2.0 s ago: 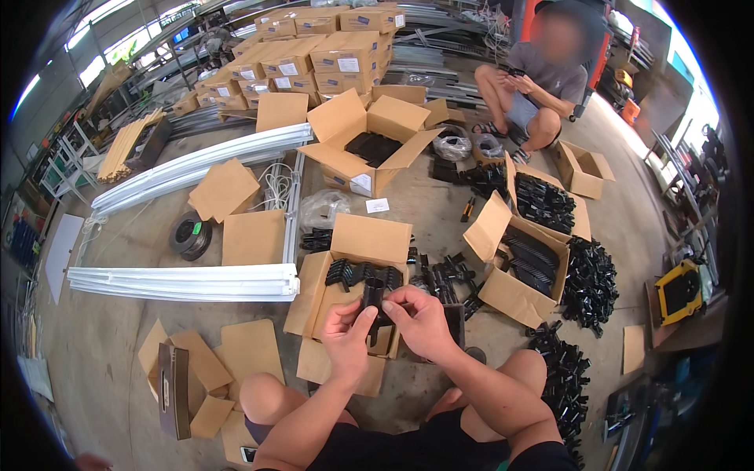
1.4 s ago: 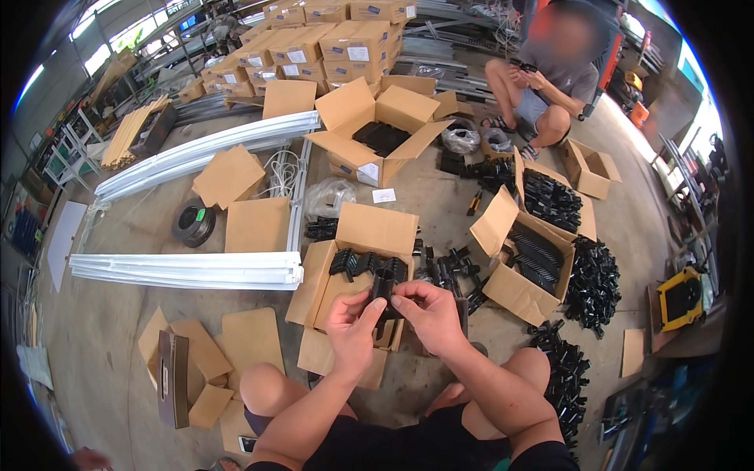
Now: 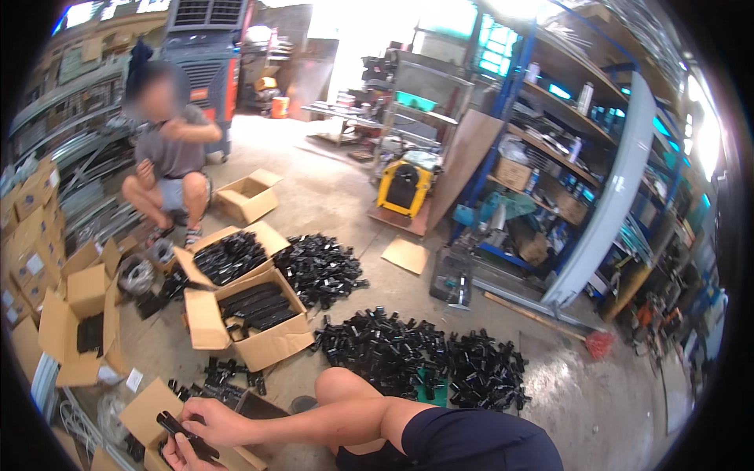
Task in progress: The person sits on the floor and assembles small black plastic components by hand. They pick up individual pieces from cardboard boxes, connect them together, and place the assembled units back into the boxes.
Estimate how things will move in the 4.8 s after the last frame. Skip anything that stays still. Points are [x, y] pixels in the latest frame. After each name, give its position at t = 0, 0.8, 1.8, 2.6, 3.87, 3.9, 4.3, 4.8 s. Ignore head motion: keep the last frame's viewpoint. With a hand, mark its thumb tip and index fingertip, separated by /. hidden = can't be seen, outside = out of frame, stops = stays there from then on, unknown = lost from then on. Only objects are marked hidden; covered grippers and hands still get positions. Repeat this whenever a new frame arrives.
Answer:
black T-shaped pipe connector: [186, 434] [181, 407] hidden [181, 427] [179, 458] [178, 457] [174, 448] [294, 318]
left hand: [181, 437]/[178, 437] [189, 421]/[186, 421] [180, 431]/[178, 431] [202, 442]/[186, 431] [168, 458]/[162, 455] [167, 458]/[162, 456] [162, 456]/[156, 452] [183, 446]/[184, 437]
right hand: [187, 425]/[189, 423] [196, 414]/[196, 410] [191, 424]/[190, 421] [195, 425]/[194, 420] [191, 454]/[182, 444] [192, 454]/[182, 444] [182, 438]/[171, 428] [309, 319]/[307, 305]

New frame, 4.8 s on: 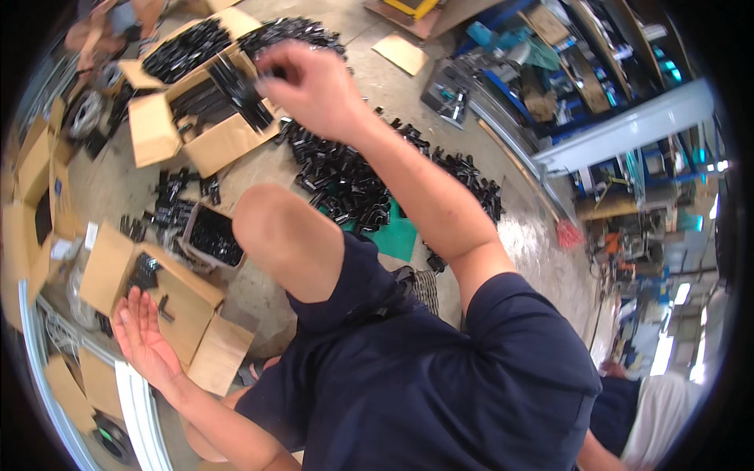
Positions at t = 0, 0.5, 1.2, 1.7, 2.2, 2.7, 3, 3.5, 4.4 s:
black angled pipe connector: hidden hidden hidden hidden hidden [137, 344] [135, 332] [139, 321] [156, 291]
left hand: [122, 312]/[124, 296] [158, 284]/[161, 276] [92, 410]/[92, 394] outside/[116, 457] [128, 470]/[117, 454] [105, 407]/[103, 396] [127, 351]/[113, 327] [124, 334]/[112, 321] [144, 306]/[146, 285]
right hand: [266, 87]/[267, 69] [470, 198]/[470, 194] [152, 205]/[149, 198] [154, 310]/[146, 301] [150, 314]/[150, 302] [143, 343]/[139, 332] [148, 323]/[151, 321] [165, 303]/[155, 301] [165, 276]/[154, 279]

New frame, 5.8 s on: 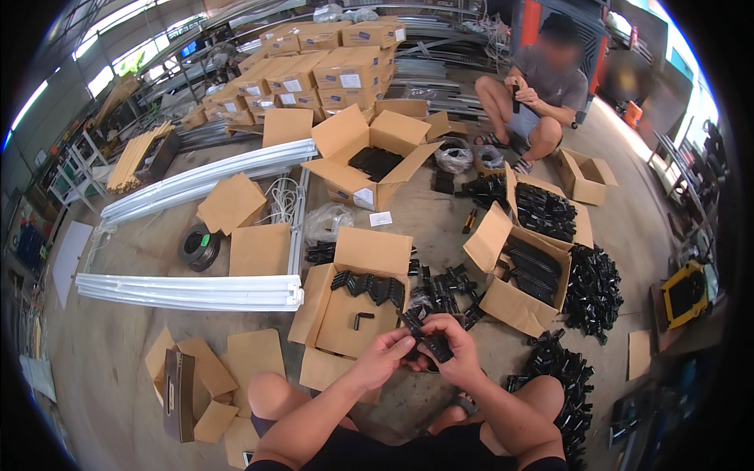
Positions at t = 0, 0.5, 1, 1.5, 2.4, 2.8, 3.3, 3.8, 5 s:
black angled pipe connector: [424, 337] [426, 335] [419, 325] [412, 325] [420, 325] [392, 299] [301, 268] [305, 276] [421, 279]
left hand: [411, 338]/[424, 339] [409, 342]/[418, 336] [411, 338]/[418, 323] [409, 341]/[412, 319] [420, 348]/[415, 332] [389, 320]/[381, 303] [302, 284]/[290, 271] [301, 289]/[294, 273] [432, 284]/[422, 269]
right hand: [420, 348]/[423, 333] [423, 345]/[425, 329] [428, 337]/[433, 323] [421, 339]/[426, 324] [422, 335]/[427, 320] [445, 360]/[438, 339] [409, 320]/[414, 320] [428, 333]/[432, 333] [506, 361]/[506, 348]

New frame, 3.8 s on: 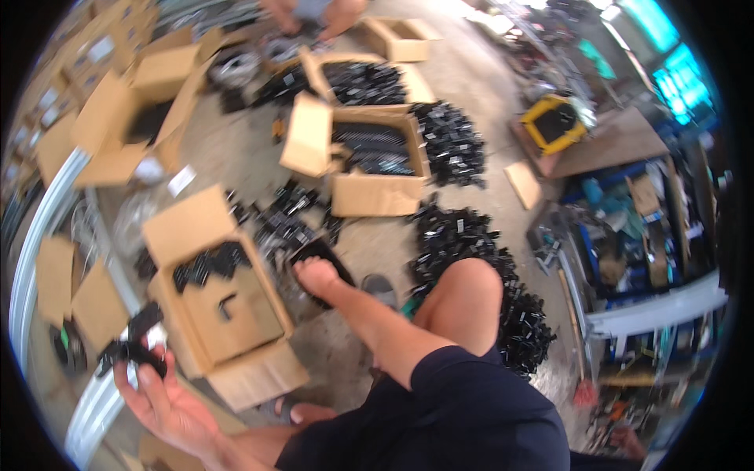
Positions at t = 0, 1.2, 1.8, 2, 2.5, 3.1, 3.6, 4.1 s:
black angled pipe connector: [131, 345] [258, 231] [304, 272] [339, 278] [338, 270] [336, 258] [329, 256] [321, 272]
left hand: [139, 370]/[122, 348] [273, 230]/[252, 218] [339, 284]/[289, 258] [353, 279]/[333, 253] [346, 279]/[331, 264] [345, 270]/[327, 254] [358, 284]/[329, 261] [351, 281]/[316, 261]
right hand: [303, 271]/[306, 268] [433, 304]/[425, 293] [397, 251]/[382, 234] [383, 277]/[370, 268] [365, 246]/[354, 234] [356, 242]/[350, 229] [339, 258]/[337, 248] [341, 292]/[339, 266]

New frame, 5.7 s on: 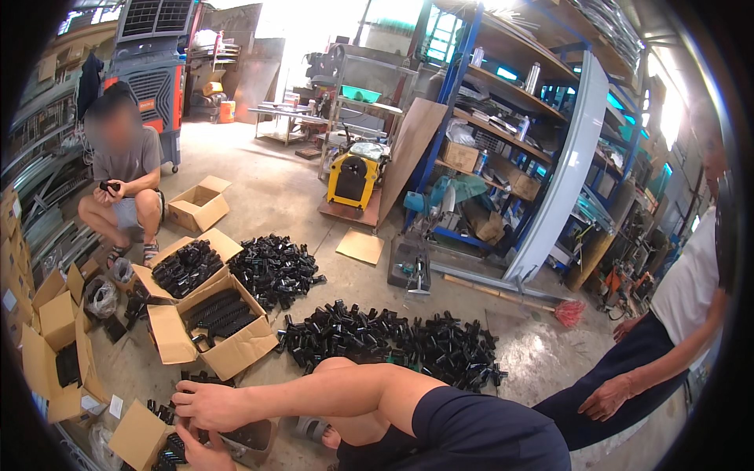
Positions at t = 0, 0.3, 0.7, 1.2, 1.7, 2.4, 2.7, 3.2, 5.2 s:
black angled pipe connector: [192, 426] [193, 428] [201, 430] [196, 427] [192, 437] [191, 446] [188, 453] [184, 460] [204, 463]
left hand: [216, 425]/[179, 419] [220, 426]/[180, 418] [226, 427]/[186, 420] [212, 430]/[177, 415] [208, 440]/[166, 424] [205, 448]/[173, 441] [201, 453]/[172, 450] [203, 457]/[170, 457] [223, 465]/[178, 452]
right hand: [207, 430]/[202, 425] [208, 430]/[205, 424] [214, 430]/[210, 422] [204, 422]/[191, 416] [204, 431]/[194, 426] [202, 441]/[191, 435] [202, 450]/[189, 443] [193, 445]/[167, 438] [211, 456]/[198, 445]

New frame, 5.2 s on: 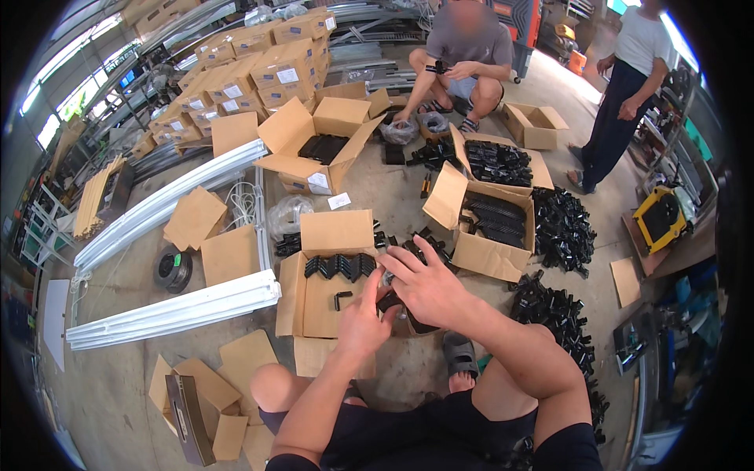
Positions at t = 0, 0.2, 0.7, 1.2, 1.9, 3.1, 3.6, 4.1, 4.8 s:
black angled pipe connector: [388, 294] [386, 299] [374, 288] [98, 348] [149, 287] [412, 294] stops
left hand: [396, 311]/[379, 268] [394, 314]/[382, 274] [373, 304]/[357, 270] [97, 349]/[96, 352] [150, 300]/[120, 291] [410, 305]/[399, 272] [411, 308]/[404, 276] stops
right hand: [403, 297]/[403, 281] [400, 301]/[397, 284] [407, 287]/[406, 279] [447, 301]/[442, 292] [425, 318]/[420, 310] [434, 301]/[430, 294] [427, 297]/[420, 295] [423, 302]/[414, 296] [422, 302]/[420, 295]

